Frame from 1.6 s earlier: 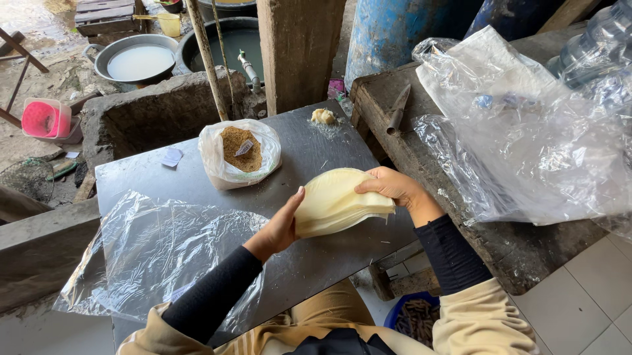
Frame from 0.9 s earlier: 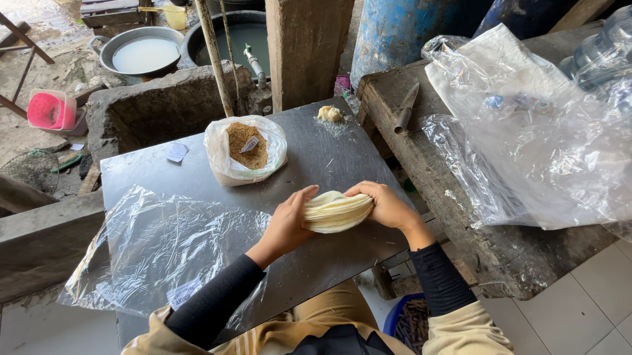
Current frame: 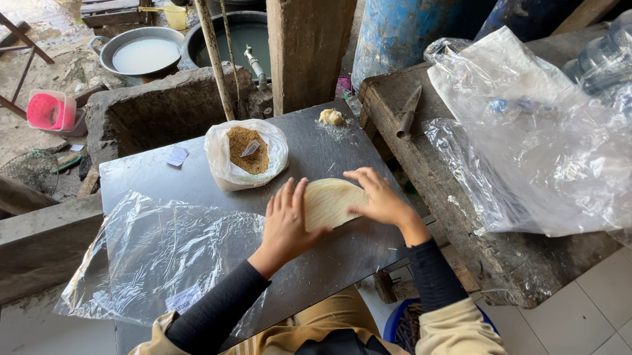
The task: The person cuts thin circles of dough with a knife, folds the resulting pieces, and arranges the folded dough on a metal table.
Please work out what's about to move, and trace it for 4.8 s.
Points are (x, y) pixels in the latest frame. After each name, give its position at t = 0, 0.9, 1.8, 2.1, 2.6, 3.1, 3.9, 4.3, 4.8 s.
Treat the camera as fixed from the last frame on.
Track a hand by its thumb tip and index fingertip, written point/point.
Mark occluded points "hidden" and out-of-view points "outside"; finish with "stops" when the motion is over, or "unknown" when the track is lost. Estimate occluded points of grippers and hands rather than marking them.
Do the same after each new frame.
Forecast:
knife with a metal handle: (409, 110) (409, 110) (390, 205) (346, 230) (342, 218) (335, 212) (338, 214) (319, 195) (338, 214)
left hand: (325, 228)/(301, 179) (329, 232)/(314, 177) (317, 227)/(359, 166) (308, 236)/(364, 192) (298, 237)/(349, 195) (298, 236)/(350, 194) (297, 236)/(345, 189) stops
right hand: (346, 213)/(346, 173) (349, 191)/(354, 151) (398, 211)/(395, 201) (354, 251)/(360, 229) (352, 253)/(345, 226) (352, 250)/(343, 223) (358, 255)/(345, 226) (337, 234)/(327, 208) (357, 256)/(348, 228)

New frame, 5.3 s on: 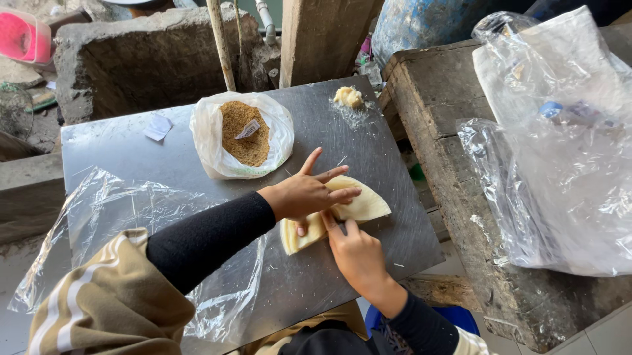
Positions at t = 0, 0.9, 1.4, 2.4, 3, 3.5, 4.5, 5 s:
knife with a metal handle: (325, 212) (330, 213) (341, 235) (347, 245) (425, 237) (357, 207) (385, 227) (354, 230)
left hand: (300, 237)/(360, 191) (297, 238)/(357, 189) (295, 238)/(356, 189) (293, 234)/(353, 191) (291, 235)/(350, 182) (292, 235)/(350, 175) (358, 181)/(426, 161) (332, 196)/(404, 221)
right hand: (331, 232)/(324, 205) (330, 232)/(322, 204) (356, 271)/(351, 239) (366, 288)/(361, 256) (392, 253)/(400, 257) (336, 214)/(336, 207) (376, 255)/(394, 227) (342, 260)/(365, 230)

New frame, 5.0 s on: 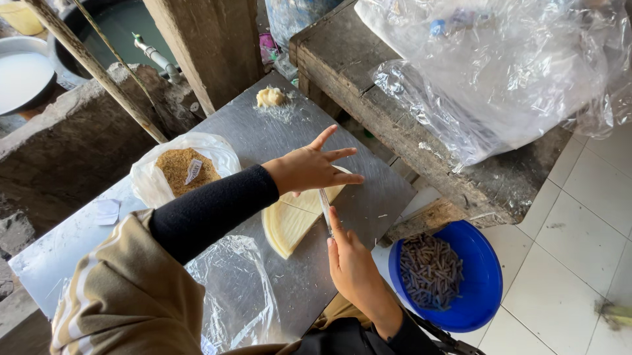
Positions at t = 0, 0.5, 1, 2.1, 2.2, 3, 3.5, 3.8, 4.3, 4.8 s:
knife with a metal handle: (327, 212) (323, 212) (318, 206) (314, 189) (315, 189) (315, 194) (312, 197) (322, 215) (468, 131) (383, 76)
left hand: (296, 193)/(364, 183) (289, 195)/(356, 181) (288, 199)/(357, 176) (299, 198)/(355, 177) (299, 195)/(355, 174) (297, 193)/(354, 171) (310, 192)/(356, 177) (286, 203)/(353, 175) (304, 197)/(352, 175) (324, 197)/(356, 169)
right hand: (329, 242)/(335, 207) (323, 243)/(330, 207) (319, 245)/(326, 209) (309, 213)/(312, 179) (311, 216)/(314, 182) (317, 232)/(320, 195) (309, 222)/(312, 191) (327, 263)/(331, 228) (463, 168)/(477, 138) (390, 107)/(392, 81)

